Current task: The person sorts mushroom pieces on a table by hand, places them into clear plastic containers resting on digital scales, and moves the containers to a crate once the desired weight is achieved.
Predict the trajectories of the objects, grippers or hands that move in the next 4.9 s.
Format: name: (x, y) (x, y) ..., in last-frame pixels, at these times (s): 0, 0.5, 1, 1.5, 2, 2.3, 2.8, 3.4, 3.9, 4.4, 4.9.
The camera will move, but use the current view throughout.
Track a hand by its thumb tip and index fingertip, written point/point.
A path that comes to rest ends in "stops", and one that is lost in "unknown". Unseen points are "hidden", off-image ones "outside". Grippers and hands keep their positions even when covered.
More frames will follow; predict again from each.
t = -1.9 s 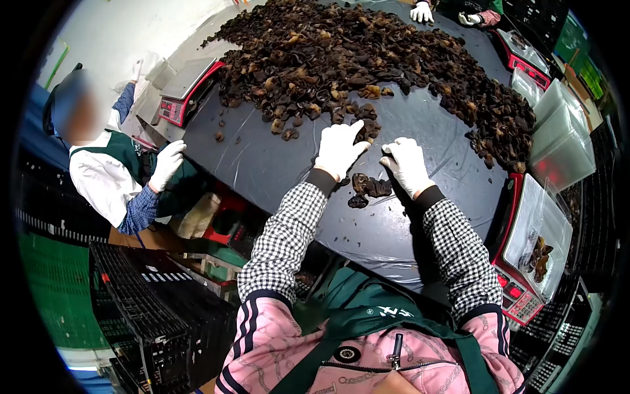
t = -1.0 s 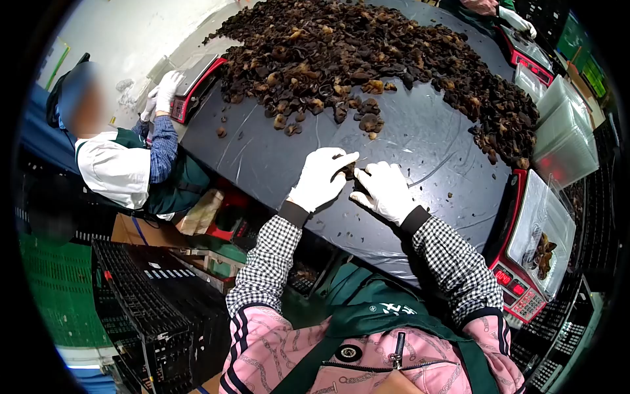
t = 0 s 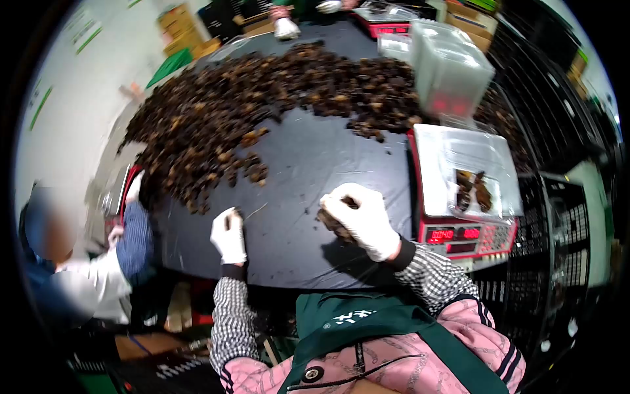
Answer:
clear plastic clamshell container: (472, 173) (472, 173) (472, 173) (472, 173) (472, 173) (472, 173) (472, 173) (475, 179) (477, 168) (386, 157) (331, 197)
handful of dark mushroom pieces: (337, 219) (505, 187) (497, 194) (492, 194) (492, 194) hidden hidden hidden hidden hidden hidden
handful of brown mushroom pieces: (235, 220) (459, 161) (474, 188) (468, 187) (468, 187) hidden hidden hidden hidden hidden hidden
small bunch of dark mushroom pieces: (253, 169) (253, 169) (253, 169) (253, 169) (253, 169) (253, 169) (257, 172) (261, 176) (297, 181) (314, 188) (257, 214)
left hand: (234, 214)/(233, 210) (480, 149)/(477, 145) (499, 166)/(493, 160) (443, 142)/(443, 138) (285, 181)/(289, 174) (279, 211)/(278, 203) (265, 161)/(251, 143) (256, 169)/(254, 162) (245, 174)/(246, 167) (314, 187)/(313, 179) (245, 200)/(257, 192)
right hand: (325, 201)/(331, 207) (513, 160)/(509, 167) (523, 165)/(511, 159) (544, 177)/(535, 168) (549, 211)/(543, 201) (525, 209)/(522, 200) (530, 213)/(529, 203) (515, 195)/(510, 197) (510, 190)/(507, 191) (446, 178)/(442, 174) (374, 207)/(373, 204)

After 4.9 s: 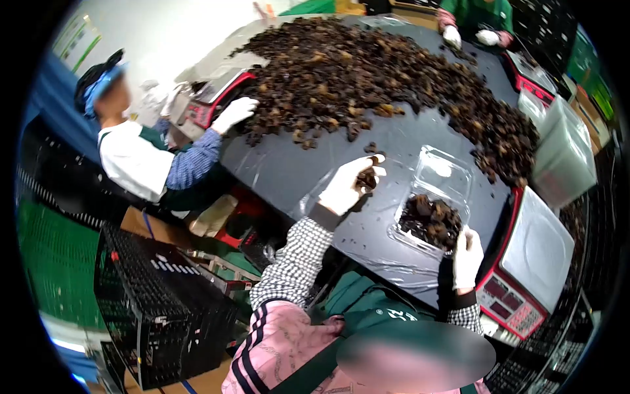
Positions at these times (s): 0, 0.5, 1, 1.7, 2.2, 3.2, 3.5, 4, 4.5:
red digital scale with red keys: (529, 261) (529, 261) (529, 261) (529, 261) (529, 261) (527, 266) (518, 258) (355, 176) (264, 174)
small bunch of dark mushroom pieces: (366, 180) (418, 202) (411, 204) (432, 215) (429, 214) hidden hidden hidden hidden
left hand: (368, 161)/(381, 161) (430, 202)/(433, 188) (417, 202)/(425, 190) (426, 211)/(443, 192) (409, 177)/(412, 171) (522, 240)/(519, 237) (511, 241)/(506, 220) (276, 175)/(295, 171) (202, 181)/(218, 177)
right hand: (462, 234)/(462, 231) (459, 258)/(480, 238) (458, 261)/(469, 242) (451, 267)/(459, 250) (466, 283)/(474, 269) (557, 311)/(548, 295) (565, 313)/(549, 300) (495, 170)/(471, 166) (347, 112)/(348, 133)

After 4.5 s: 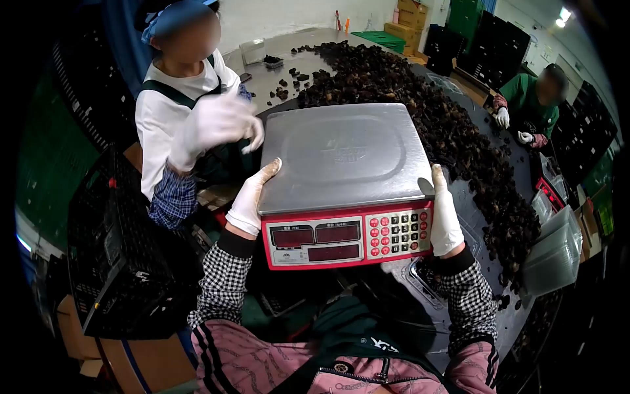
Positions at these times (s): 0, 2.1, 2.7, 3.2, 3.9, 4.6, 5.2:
red digital scale with red keys: (346, 182) (288, 76) stops
red digital scale with pink keys: hidden (336, 188) (339, 190) (355, 199) (338, 195) stops
left hand: (276, 159)/(289, 163) (332, 119)/(333, 130) (320, 128)/(314, 128) (339, 155)/(332, 161) (337, 154)/(334, 164) (335, 154)/(331, 163) (340, 154)/(336, 167)
right hand: (437, 165)/(416, 178) (374, 218)/(359, 230) (395, 236)/(391, 243) (404, 218)/(398, 229) (466, 324)/(499, 323) (510, 261)/(525, 265) (487, 211)/(507, 202)

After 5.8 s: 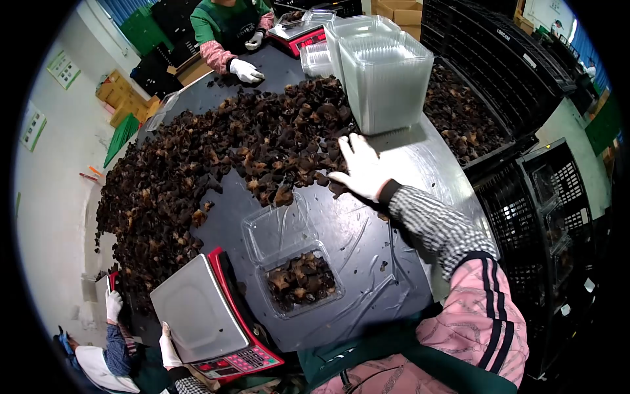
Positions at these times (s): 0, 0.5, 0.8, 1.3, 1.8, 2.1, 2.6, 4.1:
red digital scale with pink keys: (209, 318) (209, 318) (210, 318) (210, 316) (218, 317) (215, 321) (209, 325) (412, 212)
left hand: (162, 322)/(175, 320) (162, 321)/(174, 319) (162, 321)/(174, 319) (163, 321)/(174, 320) (165, 321)/(175, 321) (164, 321)/(174, 318) (160, 349)/(170, 339) (293, 221)/(286, 202)
right hand: (335, 173)/(346, 136) (242, 185)/(242, 162) (350, 161)/(347, 150) (377, 226)/(365, 214) (251, 244)/(243, 204) (231, 307)/(241, 298) (215, 329)/(226, 309) (503, 175)/(494, 168)

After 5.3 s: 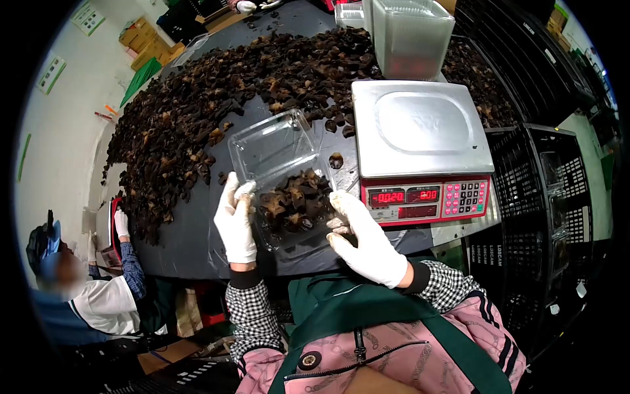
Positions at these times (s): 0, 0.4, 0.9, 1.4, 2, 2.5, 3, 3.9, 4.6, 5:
clear plastic clamshell container: (285, 182) (391, 124) (427, 129) stops
round brown mushroom piece: (241, 204) (241, 204) (241, 204) (241, 204) (241, 204) (241, 204) (241, 204) (387, 153) (443, 147) (443, 147)
small curled mushroom piece: (336, 161) (336, 161) (336, 161) (336, 161) (336, 161) (336, 161) (315, 174) (392, 146) (410, 114) (407, 119)
left hand: (247, 191)/(235, 175) (347, 112)/(330, 88) (340, 114)/(333, 105) (364, 146)/(358, 136) (411, 129)/(426, 103) (302, 140)/(305, 128) (311, 172)/(311, 169) (384, 157)/(398, 138) (421, 107)/(416, 98) (411, 128)/(411, 106)
right hand: (331, 240)/(335, 198) (449, 188)/(451, 150) (504, 169)/(506, 151) (498, 159)/(495, 149) (447, 131)/(441, 114) (495, 152)/(493, 135) (389, 233)/(378, 236) (373, 246)/(366, 244) (420, 235)/(414, 228) (444, 225)/(437, 221)

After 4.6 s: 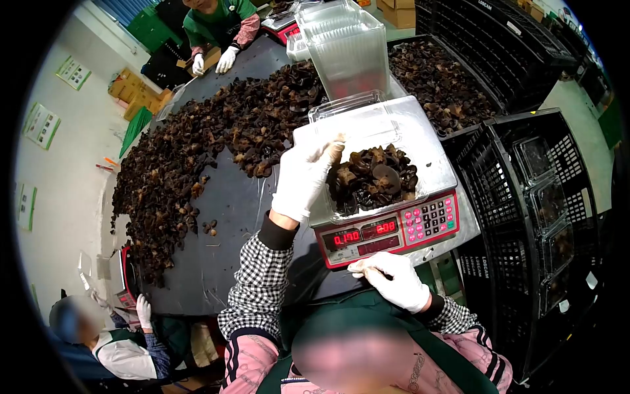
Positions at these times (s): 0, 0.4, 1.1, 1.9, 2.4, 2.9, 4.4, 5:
left hand: (341, 147)/(339, 137) (335, 171)/(335, 146) (350, 151)/(353, 132) (352, 134)/(355, 126) (215, 289)/(220, 285) (195, 263)/(192, 261) (322, 136)/(324, 124) (293, 141)/(299, 136)
right hand: (364, 272)/(355, 266) (389, 259)/(379, 256) (439, 220)/(427, 213) (437, 213)/(426, 206) (371, 249)/(364, 250) (307, 266)/(300, 267) (350, 280)/(344, 276) (353, 281)/(347, 277)

